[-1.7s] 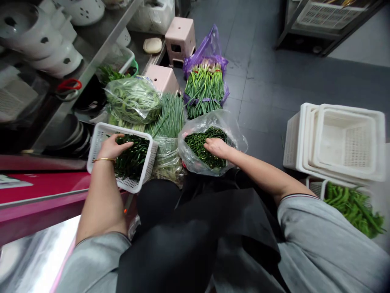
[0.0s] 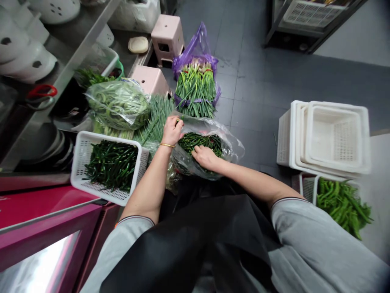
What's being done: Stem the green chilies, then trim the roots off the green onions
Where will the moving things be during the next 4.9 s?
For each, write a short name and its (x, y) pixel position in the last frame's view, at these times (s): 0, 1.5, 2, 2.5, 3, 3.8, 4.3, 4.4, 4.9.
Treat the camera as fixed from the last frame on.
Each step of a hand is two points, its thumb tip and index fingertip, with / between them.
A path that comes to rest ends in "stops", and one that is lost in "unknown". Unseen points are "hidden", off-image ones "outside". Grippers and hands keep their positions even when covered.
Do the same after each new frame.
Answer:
handful of green chilies: hidden hidden (194, 150) (199, 162) (192, 169) (190, 138) (184, 143) (188, 142) (186, 138)
left hand: (182, 123)/(182, 127) (205, 151)/(198, 154) (204, 146)/(197, 151) (202, 166)/(200, 166) (202, 179)/(202, 179) (198, 133)/(194, 139) (192, 142)/(191, 147) (197, 145)/(195, 148) (194, 139)/(191, 142)
right hand: (196, 156)/(195, 155) (209, 149)/(209, 147) (204, 157)/(206, 155) (208, 167)/(209, 169) (205, 172)/(205, 177) (207, 149)/(209, 148) (199, 147)/(196, 145) (197, 143)/(196, 144) (204, 143)/(204, 144)

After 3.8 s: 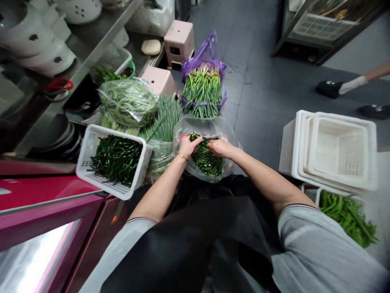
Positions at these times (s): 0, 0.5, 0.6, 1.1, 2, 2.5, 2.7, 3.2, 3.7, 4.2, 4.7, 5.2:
handful of green chilies: (194, 138) (188, 143) (192, 142) (190, 138) (184, 138) (189, 133) (192, 143) (194, 141) (196, 144) (197, 138) (202, 138) (189, 141)
left hand: (202, 134)/(198, 139) (196, 142)/(194, 147) (201, 145)/(198, 149) (198, 140)/(195, 143) (189, 140)/(187, 138) (200, 129)/(195, 133) (201, 138)/(196, 143) (202, 143)/(196, 144) (203, 152)/(201, 148) (205, 143)/(201, 140) (202, 143)/(204, 141) (198, 142)/(193, 142)
right hand: (209, 150)/(212, 150) (202, 148)/(199, 145) (200, 143)/(199, 145) (207, 145)/(207, 145) (203, 142)/(200, 142) (199, 140)/(204, 145) (204, 150)/(209, 155) (208, 147)/(208, 147) (200, 144)/(209, 148) (204, 133)/(207, 140) (207, 142)/(207, 142) (212, 156)/(210, 143)

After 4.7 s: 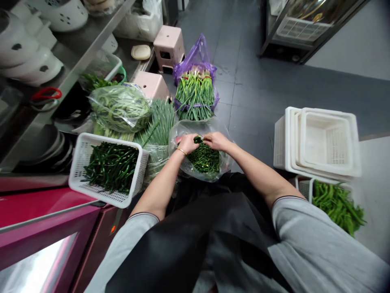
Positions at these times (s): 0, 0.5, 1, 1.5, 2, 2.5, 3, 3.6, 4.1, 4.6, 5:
handful of green chilies: (197, 140) (185, 143) (184, 147) (170, 141) (172, 140) (191, 140) (181, 149) (163, 155) (178, 146) (170, 146) (173, 147)
left hand: (198, 144)/(200, 142) (194, 144)/(189, 144) (193, 146)/(189, 144) (181, 139)/(180, 136) (184, 137)/(176, 141) (201, 145)/(194, 142) (192, 148)/(189, 145) (179, 146)/(172, 145) (190, 145)/(185, 143) (181, 145)/(178, 138) (182, 147)/(180, 142)
right hand: (202, 143)/(202, 143) (208, 156)/(205, 144) (211, 150)/(209, 140) (196, 155)/(192, 142) (204, 146)/(205, 144) (200, 140)/(199, 137) (197, 164)/(200, 170) (200, 151)/(203, 158) (203, 138)/(204, 138) (197, 145)/(199, 143) (194, 139)/(200, 137)

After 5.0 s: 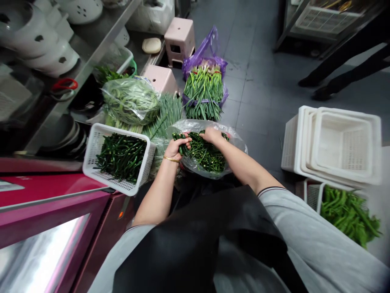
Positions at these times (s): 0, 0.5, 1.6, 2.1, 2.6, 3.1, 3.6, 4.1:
handful of green chilies: (180, 141) (195, 138) (143, 137) hidden hidden hidden hidden hidden
handful of green chilies: hidden hidden hidden hidden hidden hidden (209, 147) (200, 142)
left hand: (189, 141)/(187, 136) (205, 145)/(200, 141) (157, 138)/(150, 135) (147, 132)/(145, 129) (199, 142)/(201, 142) (215, 147)/(214, 147) (208, 140)/(209, 145) (208, 141)/(204, 145)
right hand: (201, 134)/(207, 133) (199, 138)/(200, 142) (205, 144)/(206, 145) (210, 152)/(207, 149) (218, 143)/(220, 143) (213, 136)/(215, 142) (219, 133)/(218, 143) (210, 147)/(211, 144)

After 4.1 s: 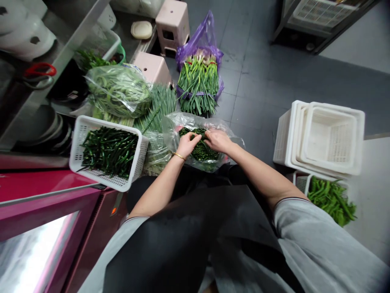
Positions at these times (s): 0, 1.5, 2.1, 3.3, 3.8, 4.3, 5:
handful of green chilies: (194, 136) (200, 152) (192, 147) (187, 135) (194, 132) (182, 135) (184, 135)
left hand: (202, 135)/(198, 139) (208, 158)/(202, 157) (201, 149)/(196, 150) (197, 139)/(192, 145) (206, 134)/(198, 137) (192, 136)/(188, 136) (196, 137)/(190, 139)
right hand: (204, 141)/(205, 138) (206, 154)/(210, 157) (203, 145)/(206, 146) (196, 138)/(194, 135) (201, 128)/(201, 129) (200, 141)/(202, 141) (205, 144)/(207, 144)

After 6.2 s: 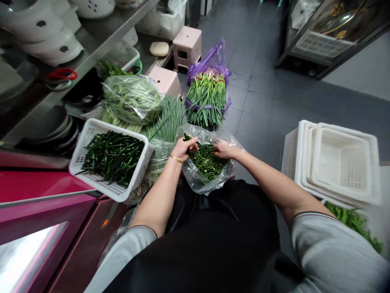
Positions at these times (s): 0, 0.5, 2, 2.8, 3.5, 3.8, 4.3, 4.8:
handful of green chilies: (190, 142) (194, 143) (206, 143) (203, 149) (199, 144) (199, 141) (201, 143) (206, 149)
left hand: (200, 138)/(191, 143) (207, 144)/(199, 145) (210, 148)/(208, 146) (215, 154)/(209, 152) (209, 151)/(206, 150) (211, 147)/(205, 145) (212, 150)/(204, 144) (214, 158)/(212, 149)
right hand: (215, 151)/(214, 150) (207, 142)/(209, 139) (216, 142)/(215, 144) (209, 144)/(210, 146) (216, 149)/(214, 146) (215, 153)/(214, 145) (212, 143)/(210, 141) (211, 143)/(214, 149)

